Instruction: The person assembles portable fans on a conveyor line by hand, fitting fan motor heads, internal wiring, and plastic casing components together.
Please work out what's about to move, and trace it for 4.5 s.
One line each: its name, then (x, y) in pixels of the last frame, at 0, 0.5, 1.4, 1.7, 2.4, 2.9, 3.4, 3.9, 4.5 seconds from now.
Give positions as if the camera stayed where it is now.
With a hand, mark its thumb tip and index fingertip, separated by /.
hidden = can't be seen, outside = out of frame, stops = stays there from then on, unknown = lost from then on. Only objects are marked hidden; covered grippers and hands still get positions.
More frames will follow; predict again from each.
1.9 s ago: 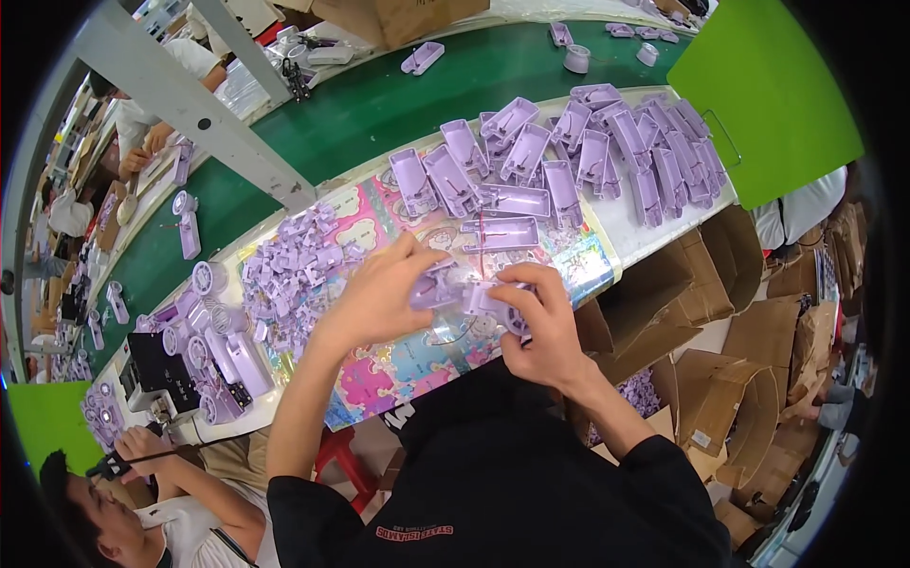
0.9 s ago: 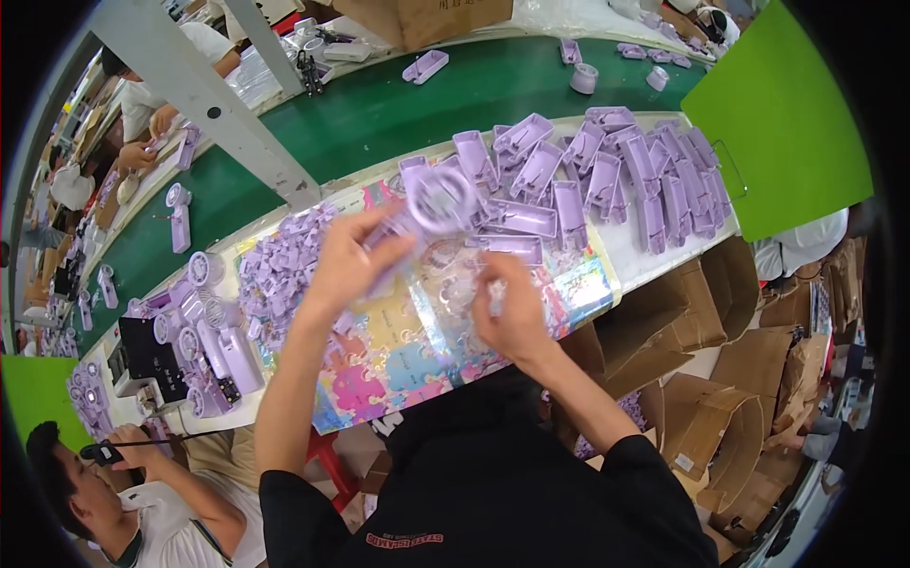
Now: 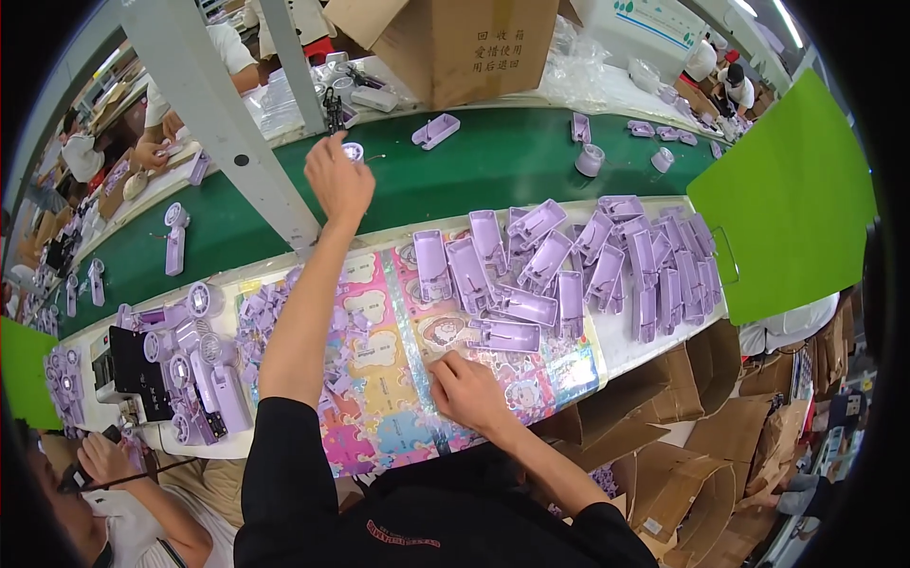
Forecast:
purple fan handle casing: (316, 231) (249, 262) stops
purple fan handle casing: (437, 131) (429, 126) (385, 408) (393, 421) (406, 387) (411, 305) stops
round purple fan head: (590, 160) (590, 160) (590, 160) (590, 160) (590, 160) (590, 160) (590, 160) (543, 165) (485, 190)
small purple plastic clip: hidden hidden hidden hidden (449, 367) (446, 370) (488, 341) hidden hidden
left hand: (358, 161)/(344, 136) (418, 151)/(415, 116) (358, 363)/(378, 350) (371, 381)/(395, 373) (402, 347)/(404, 327) (420, 293)/(386, 262) (409, 300)/(391, 270) (411, 303)/(399, 277) (405, 309)/(406, 275)
right hand: (436, 380)/(435, 369) (436, 389)/(437, 379) (435, 368)/(436, 358) (384, 335)/(378, 314) (445, 381)/(452, 373) (443, 384)/(447, 374) (488, 356)/(496, 346) (540, 151)/(560, 142) (479, 191)/(498, 151)

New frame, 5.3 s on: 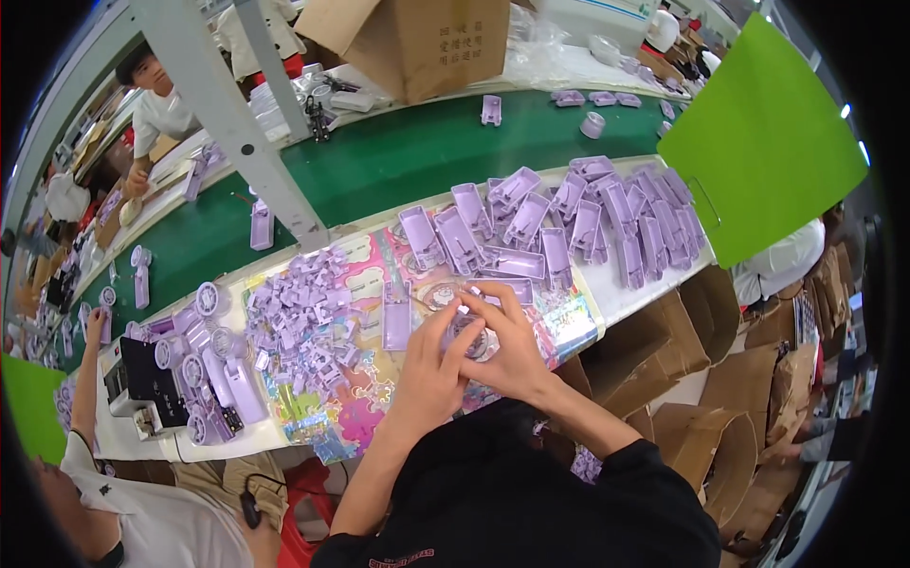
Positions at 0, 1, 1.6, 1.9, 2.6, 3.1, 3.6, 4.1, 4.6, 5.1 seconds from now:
purple fan handle casing: (397, 315) (397, 315) (397, 315) (397, 315) (397, 315) (416, 316) (435, 355) (430, 346) (405, 303) (356, 191)
round purple fan head: (475, 338) (422, 361) (453, 376) (445, 382) (458, 352) (506, 339) (491, 341) (486, 341) (438, 248) (363, 154)
small purple plastic clip: hidden (459, 356) (470, 362) (457, 365) (461, 328) (479, 334) (455, 351) (456, 345) hidden hidden
left hand: (466, 363)/(479, 320) (373, 339)/(412, 334) (444, 365)/(444, 348) (444, 367)/(441, 362) (432, 349)/(428, 329) (427, 329)/(406, 280) (448, 372)/(450, 323) (453, 363)/(447, 324) (423, 288)/(416, 263) (358, 178)/(342, 178)
right hand: (455, 352)/(461, 289) (468, 373)/(454, 338) (468, 373)/(461, 343) (454, 378)/(453, 354) (442, 383)/(454, 337) (482, 366)/(505, 315) (497, 358)/(469, 314) (493, 348)/(457, 318) (482, 330)/(480, 300) (450, 362)/(454, 359)

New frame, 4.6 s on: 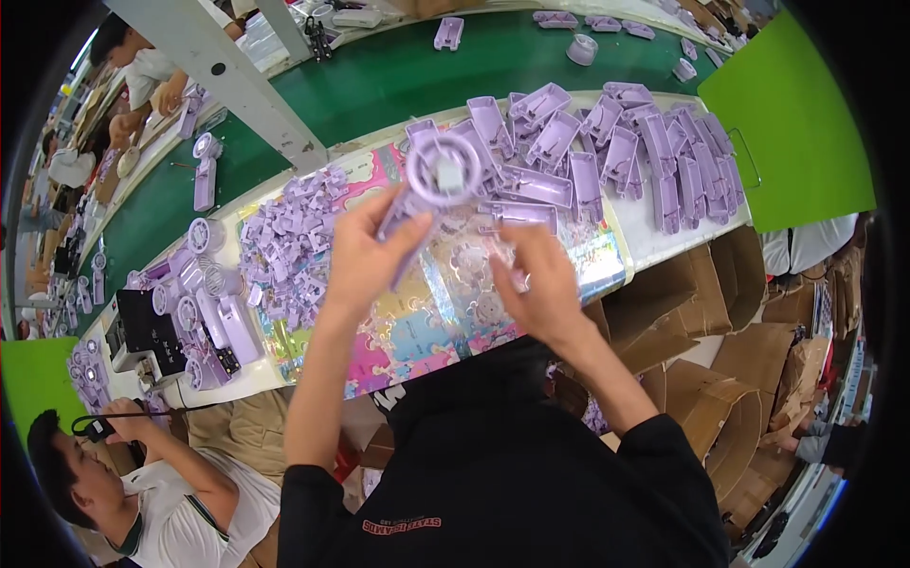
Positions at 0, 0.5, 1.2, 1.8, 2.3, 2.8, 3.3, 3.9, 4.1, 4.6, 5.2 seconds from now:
purple fan handle casing: (402, 234) (360, 110) (323, 119) stops
round purple fan head: (444, 169) (368, 73) (321, 83) stops
purple fan handle casing: (449, 33) (449, 33) (433, 33) (381, 118) (396, 167) stops
left hand: (428, 216)/(422, 188) (364, 99)/(347, 100) (431, 81)/(438, 64) (395, 173)/(400, 145) (436, 244)/(433, 218) (437, 240)/(436, 224) (435, 237)/(436, 225) (429, 232)/(429, 224) (427, 232)/(428, 224) (422, 225)/(421, 217) (427, 237)/(426, 231)
right hand: (497, 267)/(495, 232) (460, 300)/(465, 296) (455, 312)/(463, 302) (464, 297)/(470, 295) (464, 290)/(471, 289) (466, 288)/(471, 285) (466, 288)/(471, 286) (460, 288)/(471, 290) (458, 291)/(467, 291) (426, 309)/(430, 300) (332, 353)/(332, 327)

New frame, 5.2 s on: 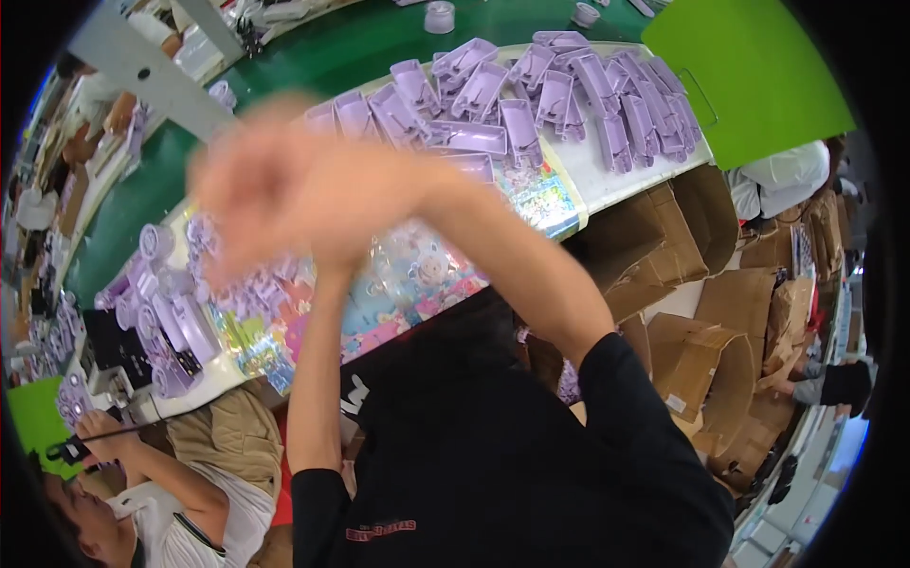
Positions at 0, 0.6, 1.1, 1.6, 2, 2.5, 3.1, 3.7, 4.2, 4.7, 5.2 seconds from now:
round purple fan head: (439, 17) (439, 17) (439, 17) (439, 17) (439, 17) (439, 17) (439, 17) (439, 17) (369, 47) (357, 189) (355, 255)
left hand: (364, 202)/(362, 196) (369, 202)/(366, 195) (367, 197)/(363, 188) (609, 540)/(666, 391) (489, 262)/(491, 236) (349, 198)/(344, 191) (364, 192)/(356, 191) (364, 196)/(356, 194) (371, 194)/(360, 181) (393, 211)/(342, 177) (385, 274)/(368, 231)
right hand: (252, 315)/(255, 292) (257, 261)/(253, 257) (414, 406)/(382, 393) outside/(532, 567) outside (721, 421)/(695, 422) (364, 255)/(378, 252) (347, 101)/(345, 90) (367, 65)/(364, 36) (389, 207)/(364, 156) (307, 191)/(294, 174)

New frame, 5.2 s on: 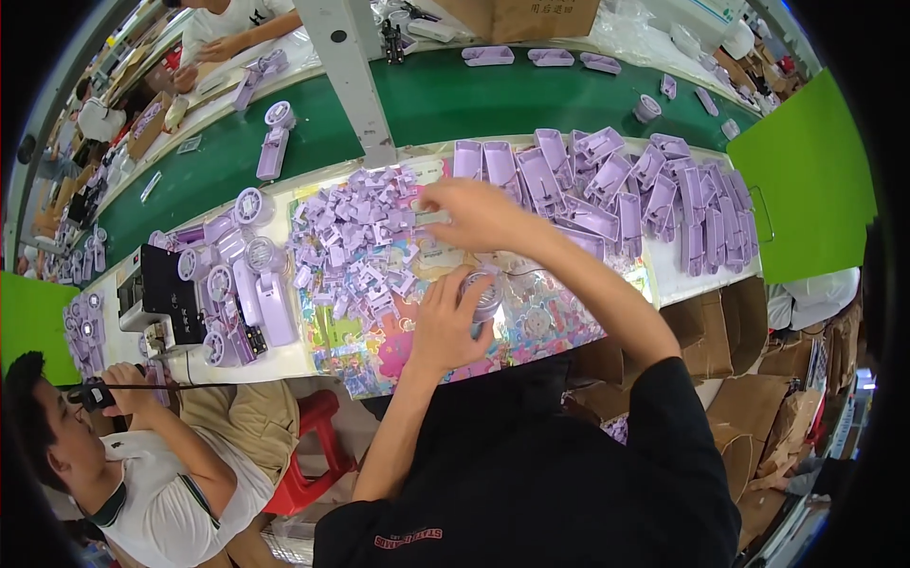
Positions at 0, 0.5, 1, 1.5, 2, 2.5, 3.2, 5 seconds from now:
purple fan handle casing: (468, 160) (468, 160) (468, 160) (468, 160) (468, 160) (468, 160) (478, 201) (434, 98)
round purple fan head: (479, 297) (461, 296) (469, 321) (477, 334) (478, 338) (510, 294) (571, 315) (423, 60)
small purple plastic clip: (424, 203) (519, 199) (503, 294) (500, 308) (503, 319) (517, 266) (573, 299) hidden
left hand: (486, 318)/(487, 277) (470, 311)/(457, 259) (448, 306)/(474, 286) (484, 324)/(475, 297) (488, 320)/(485, 312) (494, 278)/(495, 263) (445, 228)/(449, 209) (376, 103)/(365, 117)
right hand: (439, 222)/(428, 202) (520, 209)/(508, 186) (518, 310)/(510, 294) (502, 318)/(501, 290) (501, 330)/(500, 307) (508, 324)/(529, 281) (539, 335)/(573, 284) (387, 296)/(373, 273)

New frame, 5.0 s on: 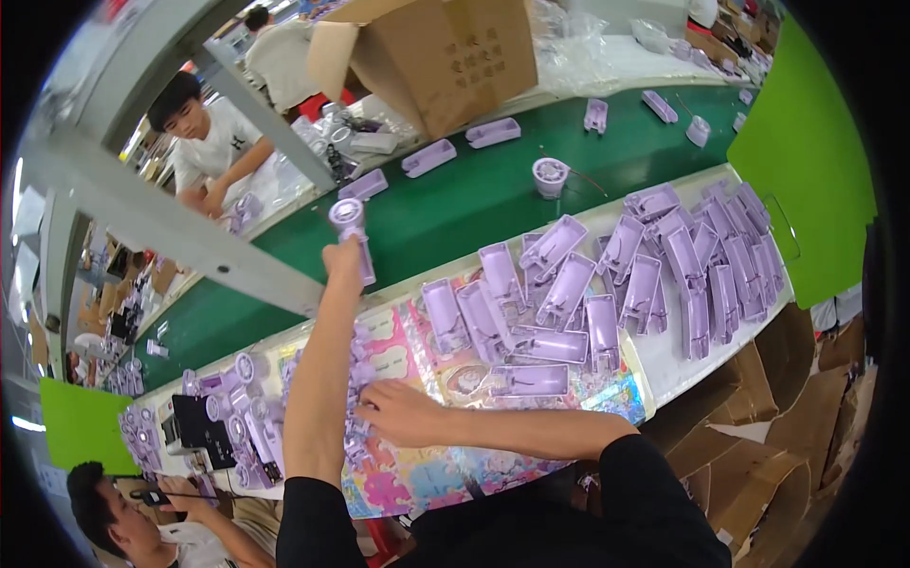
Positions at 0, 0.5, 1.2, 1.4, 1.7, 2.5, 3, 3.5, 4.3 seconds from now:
purple fan handle casing: (361, 260) (405, 207) (405, 207) (405, 207) (405, 207) (405, 207) (405, 207) (405, 207) hidden
round purple fan head: (347, 216) (359, 208) (379, 193) stops
purple fan handle casing: (364, 186) (364, 186) (419, 203) (458, 191) (466, 186) (466, 186) (466, 186) (448, 200) (426, 439)
purple fan handle casing: (428, 158) (428, 158) (428, 158) (428, 158) (436, 157) (452, 174) (411, 196) (410, 200) (401, 394)
purple fan handle casing: (492, 133) (492, 133) (492, 133) (492, 133) (492, 133) (473, 144) (420, 169) (412, 178) (389, 353)
left hand: (349, 235)/(346, 247) (346, 188)/(343, 166) (392, 210)/(398, 199) (421, 203)/(435, 200) (416, 181)/(424, 164) (456, 184)/(451, 153) (417, 203)/(406, 178) (409, 219)/(402, 208) (417, 427)/(404, 415)

